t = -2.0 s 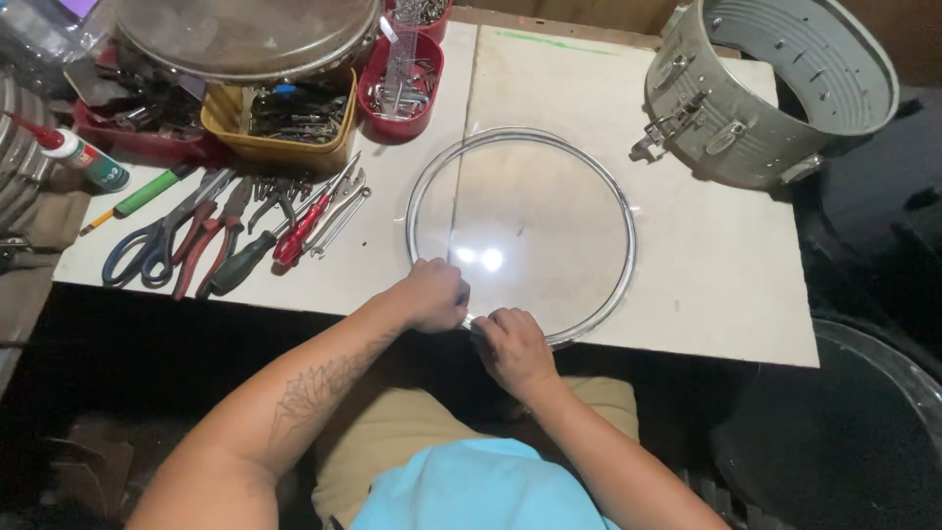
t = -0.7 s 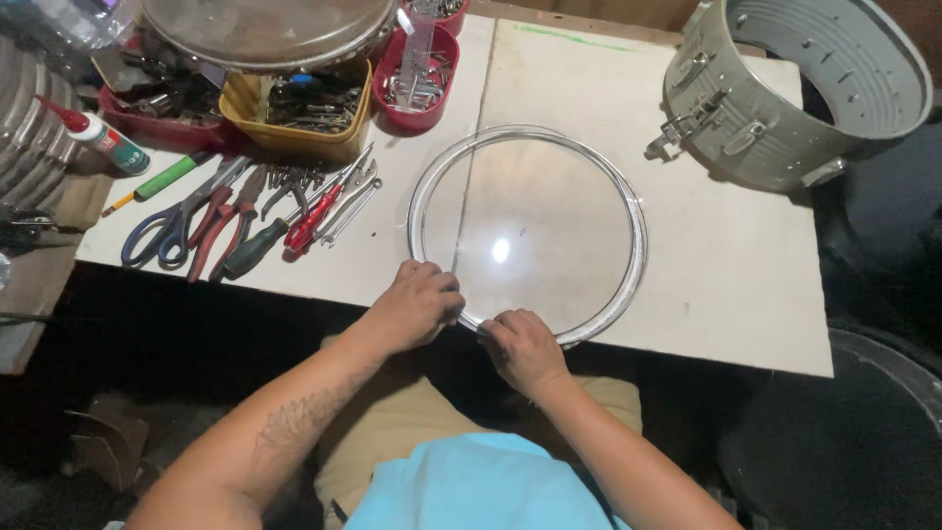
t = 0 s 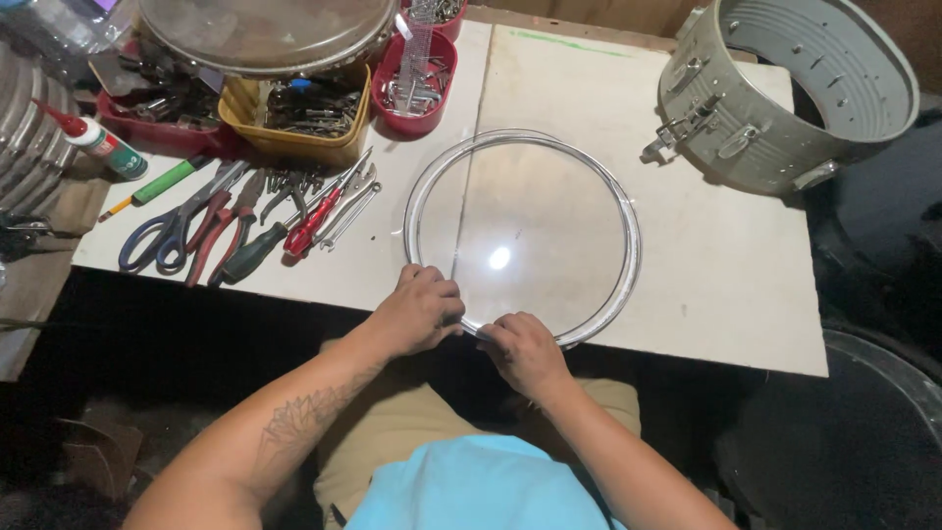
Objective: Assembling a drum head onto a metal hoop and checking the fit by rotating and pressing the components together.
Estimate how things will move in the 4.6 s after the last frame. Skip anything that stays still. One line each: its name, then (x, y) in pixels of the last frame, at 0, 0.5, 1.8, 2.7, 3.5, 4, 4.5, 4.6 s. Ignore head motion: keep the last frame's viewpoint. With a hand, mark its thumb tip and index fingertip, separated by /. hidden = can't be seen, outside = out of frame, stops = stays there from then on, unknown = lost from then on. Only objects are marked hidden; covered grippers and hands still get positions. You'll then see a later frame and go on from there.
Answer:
silver aluminum drum hoop: (523, 241) (516, 241) (518, 246) (541, 239) stops
thin metal wire ring: (521, 237) (512, 235) (510, 239) (531, 231) (534, 218) stops
clear plastic drum head sheet: (520, 237) (512, 235) (512, 239) (534, 228) (538, 220) stops
left hand: (460, 334)/(452, 321) (457, 331)/(449, 321) (469, 325)/(468, 343) (496, 316)/(497, 332) (500, 319)/(502, 335) (488, 318)/(497, 334) stops
right hand: (483, 344)/(485, 334) (485, 339)/(486, 335) (483, 344)/(483, 336) (516, 321)/(512, 346) (536, 337)/(516, 356) (514, 331)/(509, 308) (511, 327)/(511, 319) (511, 323)/(511, 316)

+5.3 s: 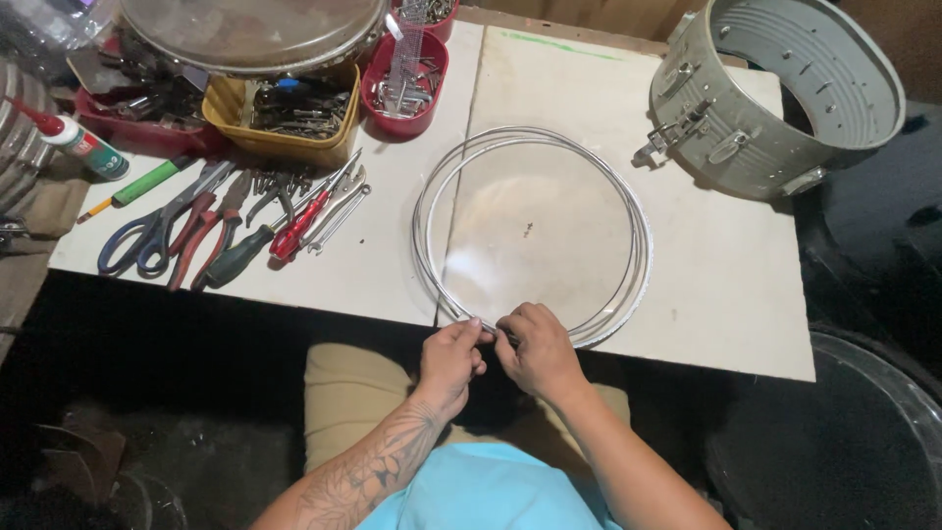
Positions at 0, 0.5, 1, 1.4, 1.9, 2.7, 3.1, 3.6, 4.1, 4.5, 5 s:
thin metal wire ring: (525, 233) (528, 237) (534, 238) (534, 240) (533, 244) (531, 244) (526, 241) (524, 242) (519, 238) (520, 208) (534, 213)
clear plastic drum head sheet: (527, 233) (531, 236) (537, 238) (537, 241) (536, 244) (534, 243) (529, 240) (526, 240) (520, 236) (522, 208) (534, 212)
left hand: (478, 318)/(487, 330) (480, 320)/(485, 329) (478, 322)/(485, 331) (481, 322)/(486, 335) (476, 329)/(482, 341) (477, 330)/(486, 343) (478, 332)/(486, 345) (476, 333)/(485, 345) (478, 333)/(487, 343) (464, 291)/(470, 294) (458, 285)/(464, 291)
right hand: (499, 333)/(501, 330) (498, 338)/(500, 335) (494, 344)/(499, 335) (497, 343)/(503, 340) (494, 348)/(498, 339) (654, 283)/(656, 267) (646, 280)/(658, 261) (636, 274)/(643, 278) (637, 267)/(634, 270) (635, 245)/(632, 254) (642, 263)/(635, 247)

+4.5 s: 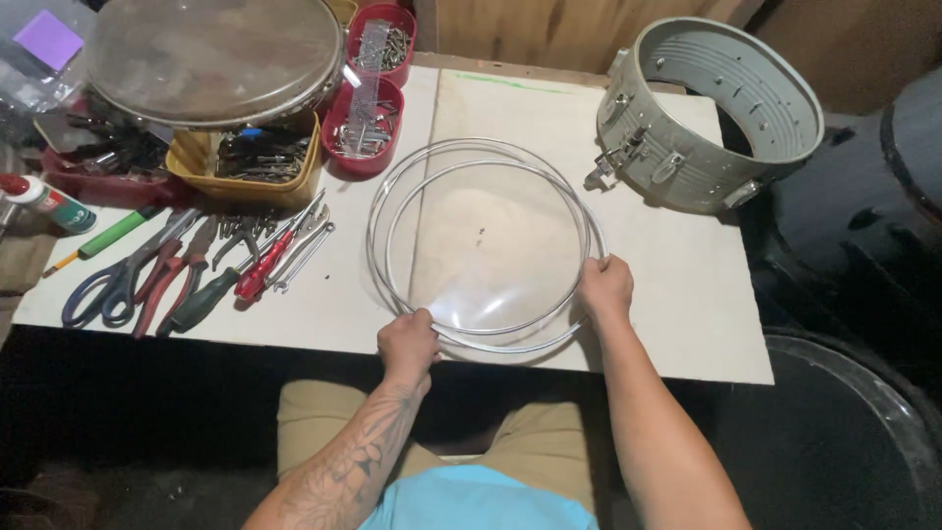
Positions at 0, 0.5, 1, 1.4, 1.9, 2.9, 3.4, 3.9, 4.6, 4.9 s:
silver aluminum drum hoop: (495, 258) (499, 258) (497, 260) (501, 261) (501, 263) (513, 272) stops
thin metal wire ring: (478, 237) (492, 241) (488, 237) (491, 235) (494, 242) (515, 260) (512, 261) stops
clear plastic drum head sheet: (480, 237) (492, 240) (488, 241) (488, 243) (493, 246) (511, 260) stops
right hand: (591, 266)/(591, 274) (599, 282)/(592, 268) (574, 278)/(577, 286) (551, 311)/(561, 302) (543, 313)/(547, 328) (541, 348)/(543, 376) (546, 347)/(543, 370) (542, 357)/(555, 403) (457, 358)/(464, 346) (456, 356)/(460, 348)

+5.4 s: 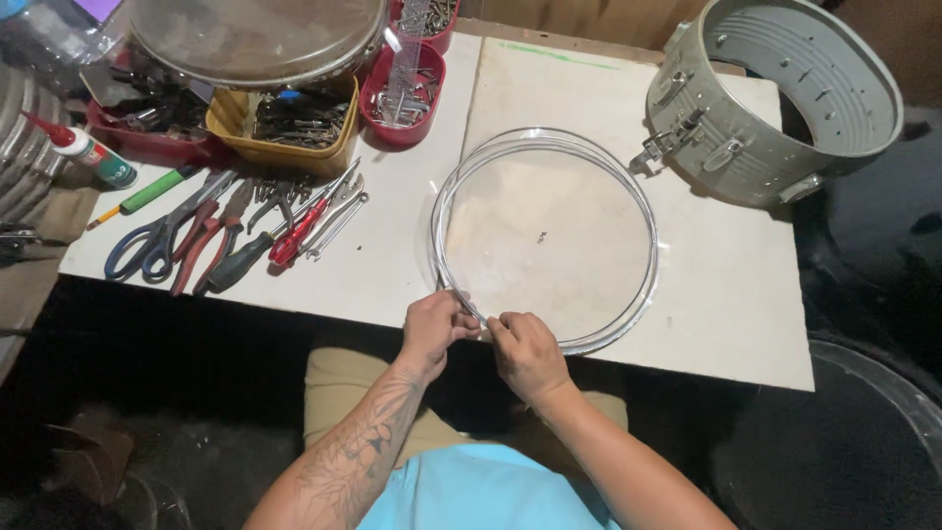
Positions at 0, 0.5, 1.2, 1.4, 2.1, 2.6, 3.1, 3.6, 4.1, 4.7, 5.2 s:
thin metal wire ring: (545, 237) (544, 236) (544, 240) (544, 243) (535, 237) (534, 237) (536, 238) (533, 244) (522, 235) stops
clear plastic drum head sheet: (543, 238) (542, 237) (538, 238) (538, 238) (529, 233) (528, 233) (532, 234) (530, 243) (522, 234) stops
left hand: (460, 303)/(467, 302) (467, 304)/(470, 306) (466, 298)/(467, 306) (468, 299)/(469, 306) (469, 300)/(467, 313) (470, 300)/(471, 310) (466, 303)/(471, 310) (473, 323)/(477, 326) (481, 320)/(486, 325) stops
right hand: (490, 329)/(492, 321) (496, 332)/(490, 322) (494, 337)/(491, 329) (499, 337)/(494, 329) (495, 337)/(494, 327) (495, 337)/(490, 329) (494, 357)/(513, 341) (585, 335)/(564, 352) (642, 288)/(643, 277) (629, 228)/(646, 213) (641, 201)/(632, 204)

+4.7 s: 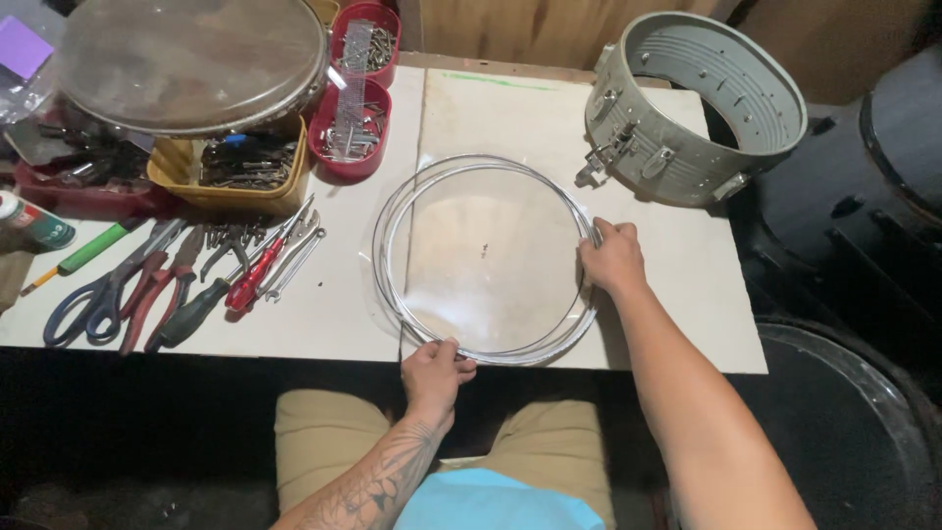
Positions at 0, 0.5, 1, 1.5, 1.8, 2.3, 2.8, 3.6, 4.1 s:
thin metal wire ring: (480, 256) (482, 253) (497, 251) (512, 254) (509, 264) (523, 259) stops
clear plastic drum head sheet: (483, 253) (484, 253) (497, 258) (510, 264) (509, 265) (519, 262) stops
left hand: (454, 343)/(458, 351) (449, 344)/(456, 350) (452, 345)/(456, 350) (454, 345)/(460, 355) (456, 345)/(461, 352) (461, 349)/(463, 352) (435, 336)/(438, 349) (453, 354)/(458, 348) (470, 361)/(459, 341)
right hand: (584, 238)/(598, 222) (592, 211)/(584, 215) (598, 274)/(606, 287) (578, 321)/(585, 335) (567, 334)/(574, 341) (583, 331)/(585, 334) (586, 325)/(590, 328) (588, 334)/(592, 333) (585, 337)/(588, 334)

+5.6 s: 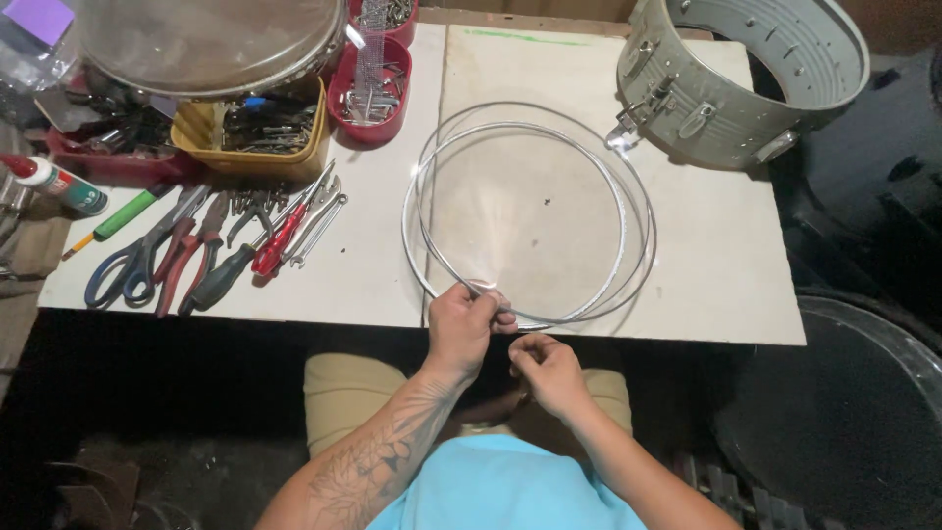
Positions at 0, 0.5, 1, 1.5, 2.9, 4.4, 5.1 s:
silver aluminum drum hoop: (514, 227) (512, 226) (511, 227) (511, 228) (511, 225) (518, 228) (528, 244)
thin metal wire ring: (536, 212) (508, 220) (507, 221) (506, 222) (508, 222) (510, 222) (506, 233)
clear plastic drum head sheet: (537, 215) (508, 218) (507, 220) (504, 222) (506, 222) (510, 222) (506, 235)
left hand: (496, 297)/(499, 300) (476, 312)/(477, 312) (476, 310)/(472, 322) (472, 312)/(465, 320) (457, 312)/(460, 306) (444, 334)/(442, 334) (477, 331)/(478, 342)
right hand: (512, 353)/(511, 355) (521, 324)/(510, 348) (495, 328)/(499, 314) (482, 329)/(485, 317) (491, 321)/(485, 315) (480, 327)/(480, 320) (487, 344)/(482, 338)

